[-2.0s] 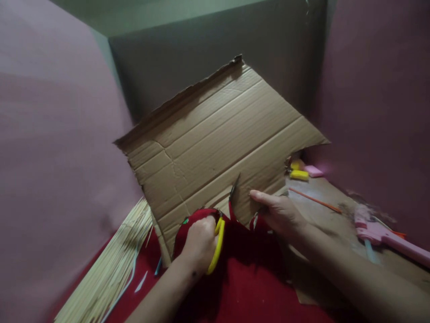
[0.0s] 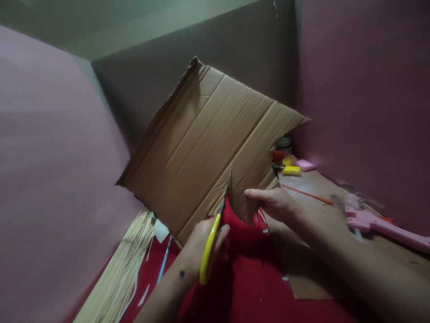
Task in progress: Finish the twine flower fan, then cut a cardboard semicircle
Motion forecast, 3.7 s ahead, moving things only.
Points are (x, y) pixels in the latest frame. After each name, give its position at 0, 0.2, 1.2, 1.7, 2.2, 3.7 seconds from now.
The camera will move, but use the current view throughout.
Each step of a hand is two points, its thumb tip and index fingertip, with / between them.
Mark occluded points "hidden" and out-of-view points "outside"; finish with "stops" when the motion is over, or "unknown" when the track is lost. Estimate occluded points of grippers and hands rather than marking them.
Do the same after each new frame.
large cardboard sheet: (205, 144) (205, 145) (205, 149) (209, 154) hidden (208, 165)
yellow and red scissors: (217, 220) (219, 216) (210, 217) (217, 222) (197, 216) hidden
left hand: (230, 226)/(228, 246) (231, 220)/(227, 245) (217, 245)/(222, 241) (223, 256)/(230, 241) (211, 248)/(212, 255) unknown

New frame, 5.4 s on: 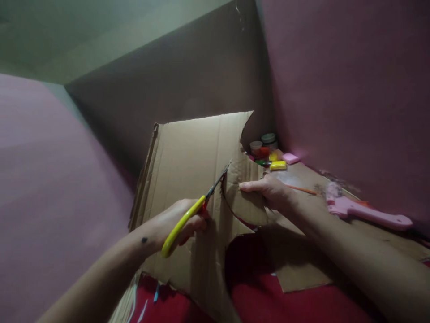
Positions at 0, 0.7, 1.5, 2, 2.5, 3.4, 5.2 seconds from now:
large cardboard sheet: (191, 179) (195, 178) (203, 168) (196, 214) (196, 214) (196, 214) (60, 229)
yellow and red scissors: (200, 203) (203, 195) (212, 179) (210, 182) (221, 175) (259, 240) (259, 240)
cardboard semicircle: hidden hidden hidden (253, 191) (265, 193) hidden (259, 187)
left hand: (202, 223)/(204, 226) (212, 206)/(202, 215) (221, 189)/(208, 198) (217, 190)/(207, 196) (229, 183)/(218, 189) (206, 230)/(204, 223) outside
right hand: (241, 189)/(239, 184) (243, 190)/(235, 181) (249, 185)/(244, 176) (247, 188)/(244, 181) (260, 194)/(252, 181) unknown

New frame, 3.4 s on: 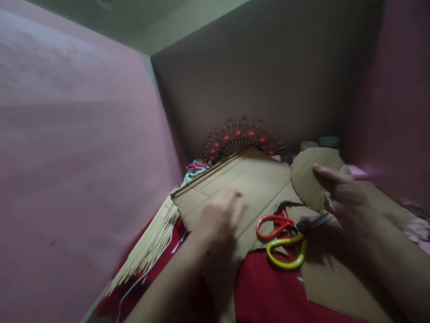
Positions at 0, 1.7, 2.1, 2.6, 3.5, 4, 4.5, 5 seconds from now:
large cardboard sheet: (232, 190) (140, 167) (151, 169) stops
yellow and red scissors: (290, 236) (290, 236) (290, 236) (293, 234) (237, 189) (233, 189) (227, 187) (223, 183)
cardboard semicircle: hidden (309, 189) (309, 187) (307, 179) (270, 199) (266, 198) (260, 196) (258, 207)
left hand: (244, 208)/(241, 202) (110, 167)/(102, 170) (123, 174)/(73, 165) (287, 238)/(289, 230) (257, 198)/(251, 191) (253, 196)/(248, 189) (247, 192)/(241, 184) (243, 190)/(240, 186)

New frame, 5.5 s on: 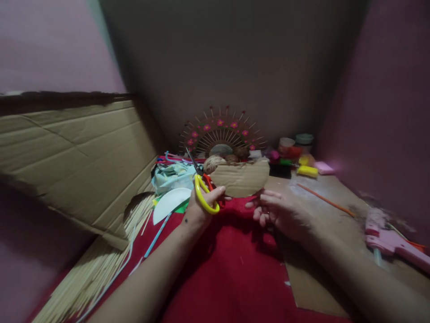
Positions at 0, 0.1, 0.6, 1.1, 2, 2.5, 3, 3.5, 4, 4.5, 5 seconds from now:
yellow and red scissors: (204, 184) (212, 193) (221, 196) (225, 202) (228, 209) (230, 210) (232, 211) (233, 215) (235, 217) stops
cardboard semicircle: (241, 178) (249, 184) (264, 184) (288, 167) (286, 168) (285, 169) (285, 170) (286, 170) (285, 171) (280, 175) (276, 178)
left hand: (228, 188)/(225, 184) (237, 194)/(235, 187) (249, 202)/(242, 190) (230, 209)/(232, 199) (231, 215)/(239, 206) (231, 220)/(240, 213) (229, 217)/(235, 208) (226, 216)/(225, 214) (227, 220)/(227, 220) (227, 220)/(227, 218) (231, 218)/(232, 217)
right hand: (259, 198)/(254, 199) (256, 198)/(250, 198) (257, 203)/(251, 192) (279, 182)/(282, 180) (278, 186)/(283, 188) (277, 186)/(274, 176) (276, 186)/(273, 183) (275, 187)/(274, 182) (274, 184)/(276, 186) (268, 190)/(268, 188) (265, 193)/(261, 190)

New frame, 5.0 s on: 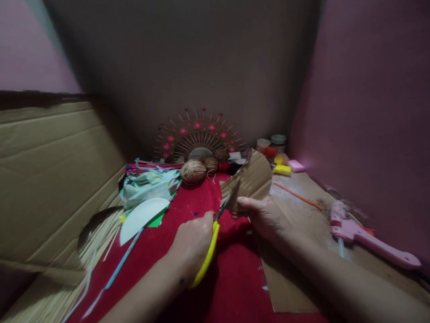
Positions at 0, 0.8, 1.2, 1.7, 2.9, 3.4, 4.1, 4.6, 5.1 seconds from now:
cardboard semicircle: (250, 182) (245, 182) (249, 188) (250, 187) (246, 191) (246, 192) (246, 191) (241, 197) (241, 199)
left hand: (209, 228)/(211, 226) (203, 226)/(205, 225) (211, 233)/(212, 228) (211, 232)/(213, 228) (213, 234)/(214, 225) (215, 238)/(214, 224) (216, 230)/(217, 215) (215, 228)/(205, 196) (212, 230)/(206, 197)
right hand: (240, 199)/(237, 196) (258, 177)/(256, 174) (259, 173)/(259, 173) (260, 173)/(256, 173) (256, 180)/(252, 178) (257, 179)/(254, 177) (255, 180)/(250, 178) (250, 188)/(245, 187) (249, 190)/(246, 187)

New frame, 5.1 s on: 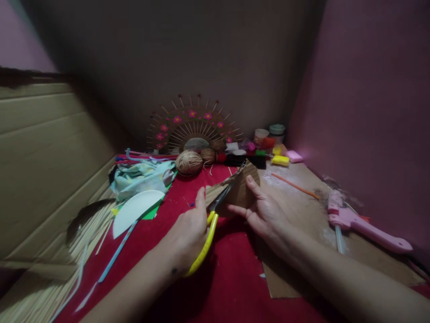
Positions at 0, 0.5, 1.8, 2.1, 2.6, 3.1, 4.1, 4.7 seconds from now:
yellow and red scissors: (212, 217) (211, 217) (193, 195) (194, 196) (208, 213) (214, 221) (217, 224) (218, 222)
cardboard semicircle: (239, 189) (239, 190) (235, 193) (230, 198) (235, 197) (235, 205) (235, 206) (236, 208)
left hand: (209, 221)/(202, 188) (210, 223)/(204, 187) (209, 200)/(202, 181) (214, 210)/(211, 185) (206, 218)/(204, 199) (200, 221)/(205, 197) (202, 227)/(209, 208) (204, 223)/(208, 206)
right hand: (247, 180)/(243, 177) (248, 179)/(241, 178) (248, 176)/(244, 173) (243, 180)/(235, 181) (245, 179)/(243, 176) (240, 184)/(241, 183) stops

